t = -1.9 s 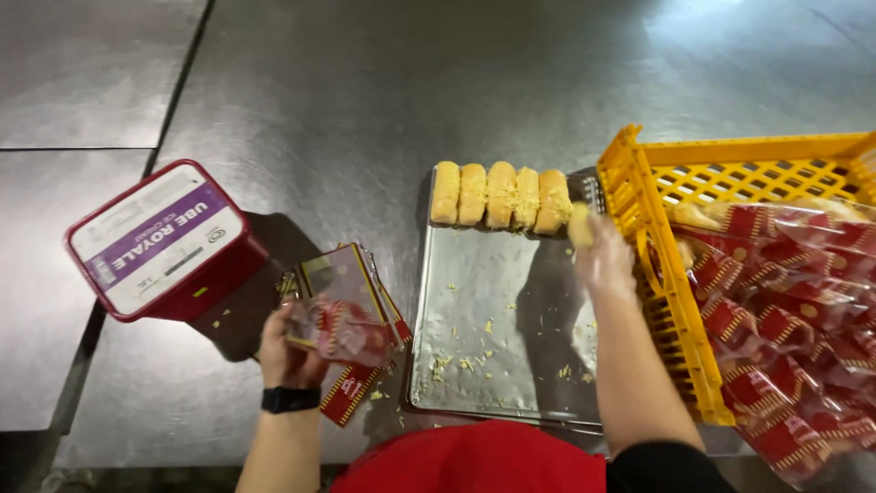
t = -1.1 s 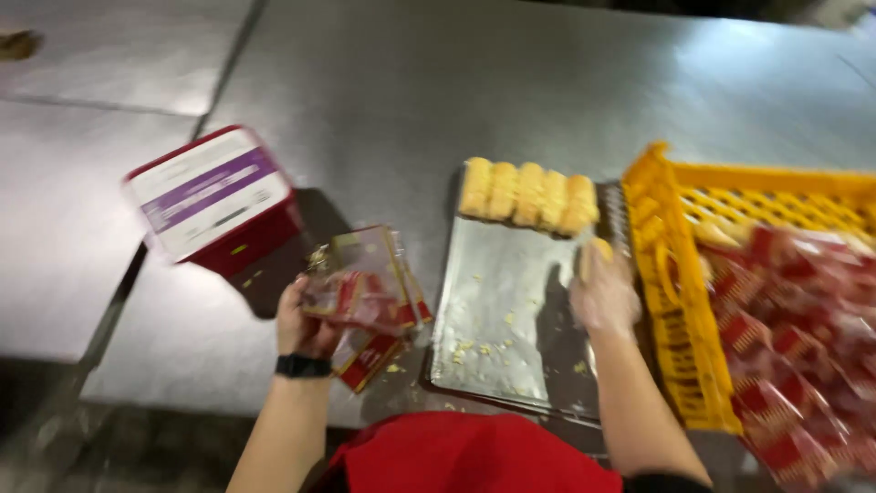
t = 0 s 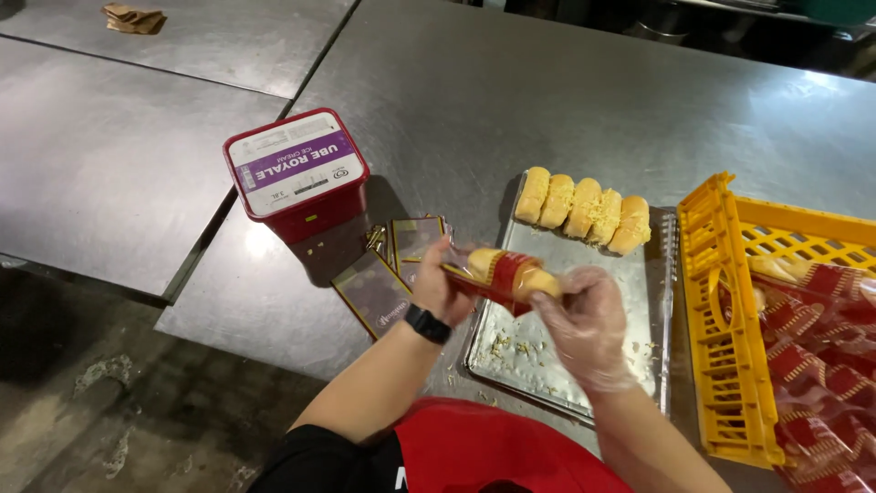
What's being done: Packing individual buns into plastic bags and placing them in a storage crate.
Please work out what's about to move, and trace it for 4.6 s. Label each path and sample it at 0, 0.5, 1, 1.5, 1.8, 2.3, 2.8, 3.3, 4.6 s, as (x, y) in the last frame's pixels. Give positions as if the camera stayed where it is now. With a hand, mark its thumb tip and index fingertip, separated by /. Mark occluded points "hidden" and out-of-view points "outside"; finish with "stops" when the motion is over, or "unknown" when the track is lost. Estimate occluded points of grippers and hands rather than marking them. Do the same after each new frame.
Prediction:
yellow plastic crate: (787, 336) (787, 336) (787, 336) (787, 336) (787, 336) (787, 336) (787, 336) (787, 336) outside
cheese-topped bun: (513, 274) (509, 262) (704, 199) hidden hidden hidden hidden hidden hidden
red and clear plastic bag: (500, 277) (513, 268) (724, 185) (789, 276) hidden hidden hidden hidden hidden
red and clear plastic bag: (372, 293) (372, 293) (372, 293) (385, 291) (386, 289) (386, 278) (395, 270) (390, 275) (371, 263)
left hand: (447, 239)/(462, 239) (479, 245)/(495, 244) (471, 305)/(459, 283) (420, 337)/(413, 329) (423, 332)/(416, 327) (414, 316)/(408, 309) (405, 314)/(404, 298) (401, 305)/(390, 298) (355, 265)/(355, 265)
right hand: (542, 304)/(557, 293) (529, 306)/(537, 283) (763, 168)/(768, 147) (783, 282)/(779, 272) (753, 269)/(753, 255) (490, 316)/(482, 306) (429, 298)/(415, 290) (430, 304)/(412, 281) (805, 325)/(832, 339)

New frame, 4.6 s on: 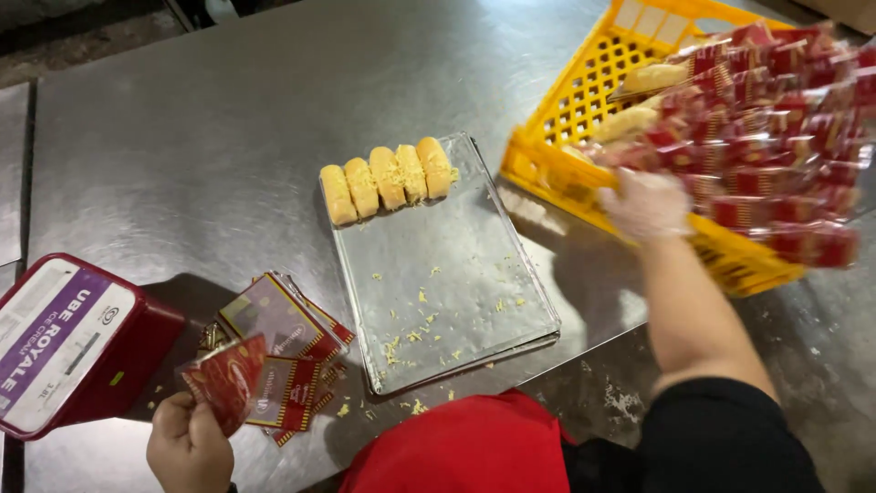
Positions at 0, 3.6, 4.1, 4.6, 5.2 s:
yellow plastic crate: (684, 144) (617, 181) stops
red and clear plastic bag: (229, 381) (186, 412) (182, 407) (231, 373) (341, 296)
left hand: (199, 407)/(201, 406) (104, 422)/(126, 430) (159, 417)/(185, 427) unknown
right hand: (607, 191)/(629, 190) (606, 139)/(649, 98) (623, 127)/(638, 94) (574, 142)/(585, 115) (423, 334)/(397, 322)

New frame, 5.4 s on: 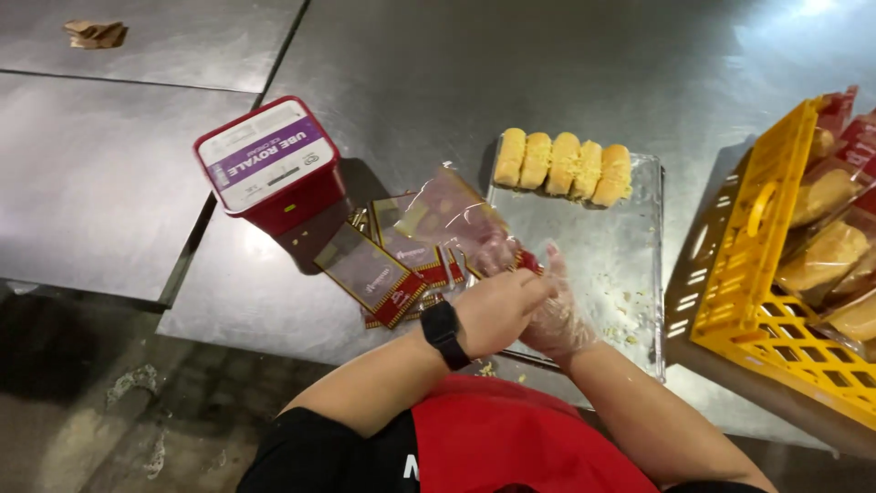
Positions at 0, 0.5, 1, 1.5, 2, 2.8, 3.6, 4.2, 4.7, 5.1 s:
cheese-topped bun: (613, 175) (613, 175) (613, 175) (613, 175) (613, 175) (612, 165) (610, 188) (617, 200) (531, 245) (536, 237)
red and clear plastic bag: (465, 226) (485, 261) (497, 267) (492, 247) (491, 231) (469, 215) (434, 236) (449, 210) (458, 220) (451, 220)
left hand: (530, 296)/(546, 284) (447, 225)/(444, 222) (452, 225)/(446, 242) (462, 215)/(439, 202) (462, 205)/(438, 190) (423, 187)/(445, 197) (390, 208)/(411, 210) (392, 195)/(411, 194) (398, 193)/(417, 193) (396, 197)/(384, 189)
right hand: (489, 303)/(473, 264) (506, 317)/(497, 283) (516, 310)/(508, 273) (513, 281)/(506, 243) (504, 292)/(504, 248) (593, 193)/(610, 155) (590, 215)/(606, 179) (631, 223)/(642, 203) (567, 287)/(573, 246) (559, 278)/(571, 241)

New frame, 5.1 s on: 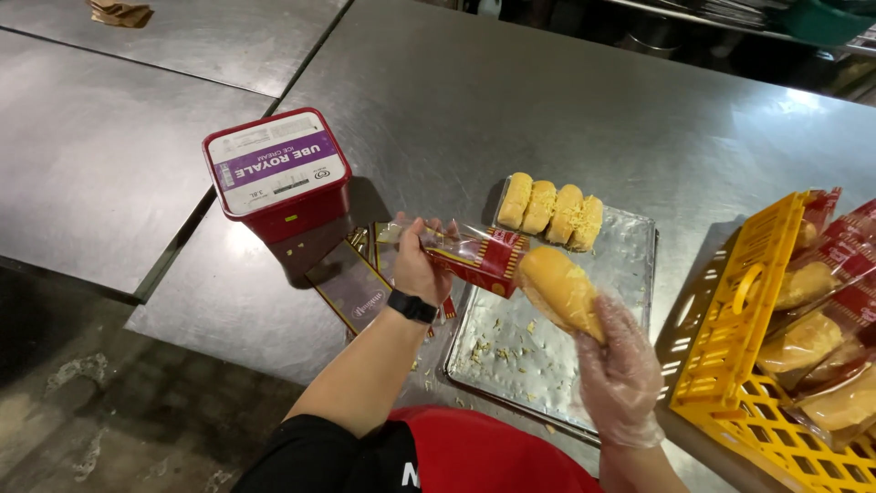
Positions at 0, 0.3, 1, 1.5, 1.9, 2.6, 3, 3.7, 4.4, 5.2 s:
cheese-topped bun: (563, 292) (546, 306) (509, 282) (539, 261) outside (775, 311) (755, 310) (803, 279) hidden hidden
red and clear plastic bag: (468, 255) (463, 257) (495, 274) (543, 267) outside (778, 305) (759, 300) (811, 266) hidden hidden
red and clear plastic bag: (352, 288) (352, 288) (352, 288) (352, 288) (360, 281) (348, 296) (332, 293) (344, 300) (468, 312) (489, 321)
left hand: (418, 224)/(405, 214) (415, 225)/(404, 213) (452, 238)/(484, 243) (486, 262)/(522, 287) (410, 326)/(399, 309) (376, 312)/(373, 301) (373, 315)/(368, 308) (385, 309)/(374, 303) (482, 301)/(482, 298) (501, 310)/(506, 287)
right hand: (578, 334)/(598, 301) (563, 344)/(577, 310) (535, 313)/(555, 314) (586, 302)/(581, 291) outside (777, 343)/(822, 326) (753, 332)/(761, 335) (738, 308)/(755, 296) (507, 325)/(494, 307) (504, 360)/(511, 358)

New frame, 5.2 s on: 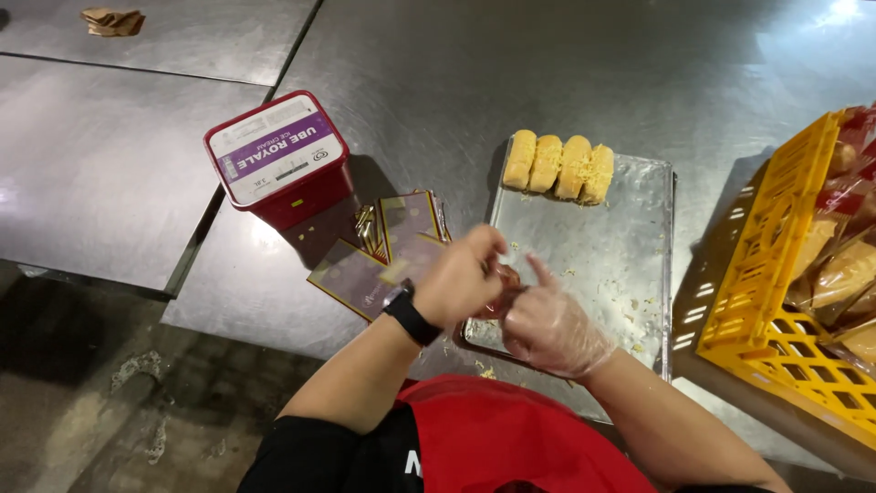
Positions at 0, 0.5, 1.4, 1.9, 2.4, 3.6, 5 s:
cheese-topped bun: (597, 175) (597, 175) (597, 175) (597, 175) (597, 175) (602, 164) (500, 249)
red and clear plastic bag: (490, 290) (468, 244) (510, 276) (502, 265) (503, 258) (451, 227) (495, 256)
left hand: (497, 278)/(501, 255) (528, 294)/(531, 277) (458, 230)/(456, 247) (473, 227)/(469, 220) (464, 223)/(451, 210) (391, 212)/(413, 207) (470, 225)/(489, 226)
right hand: (507, 327)/(513, 324) (512, 308)/(497, 283) (534, 315)/(528, 295) (519, 313)/(511, 286) (521, 301)/(518, 275) (604, 183)/(614, 160) (522, 295)/(521, 277)

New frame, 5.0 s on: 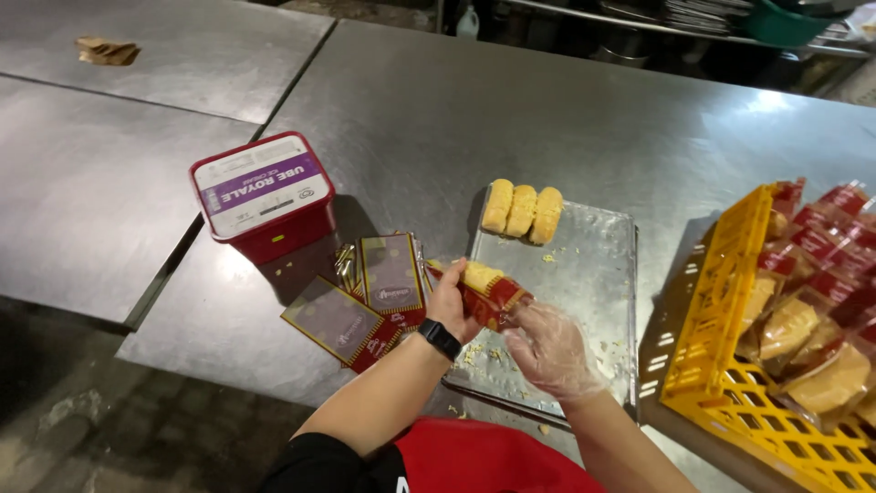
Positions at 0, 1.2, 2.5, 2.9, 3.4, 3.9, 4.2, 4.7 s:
cheese-topped bun: (489, 285) (804, 356) hidden hidden hidden hidden hidden hidden
red and clear plastic bag: (486, 292) (804, 350) hidden hidden hidden hidden hidden hidden
red and clear plastic bag: (339, 325) (339, 325) (494, 320) (516, 327) (483, 293) (465, 260) (450, 280) (482, 294)
left hand: (458, 260)/(475, 261) (414, 321)/(406, 308) (507, 309)/(506, 273) (491, 302)/(488, 301) (502, 305)/(496, 309) (520, 328)/(525, 320) (521, 328)/(518, 324) (436, 255)/(435, 255)
right hand: (509, 331)/(508, 313) (837, 280)/(851, 288) (529, 308)/(529, 289) (558, 299)/(559, 288) (525, 324)/(503, 298) (504, 335)/(502, 295) (495, 341)/(479, 309) (503, 343)/(499, 310)

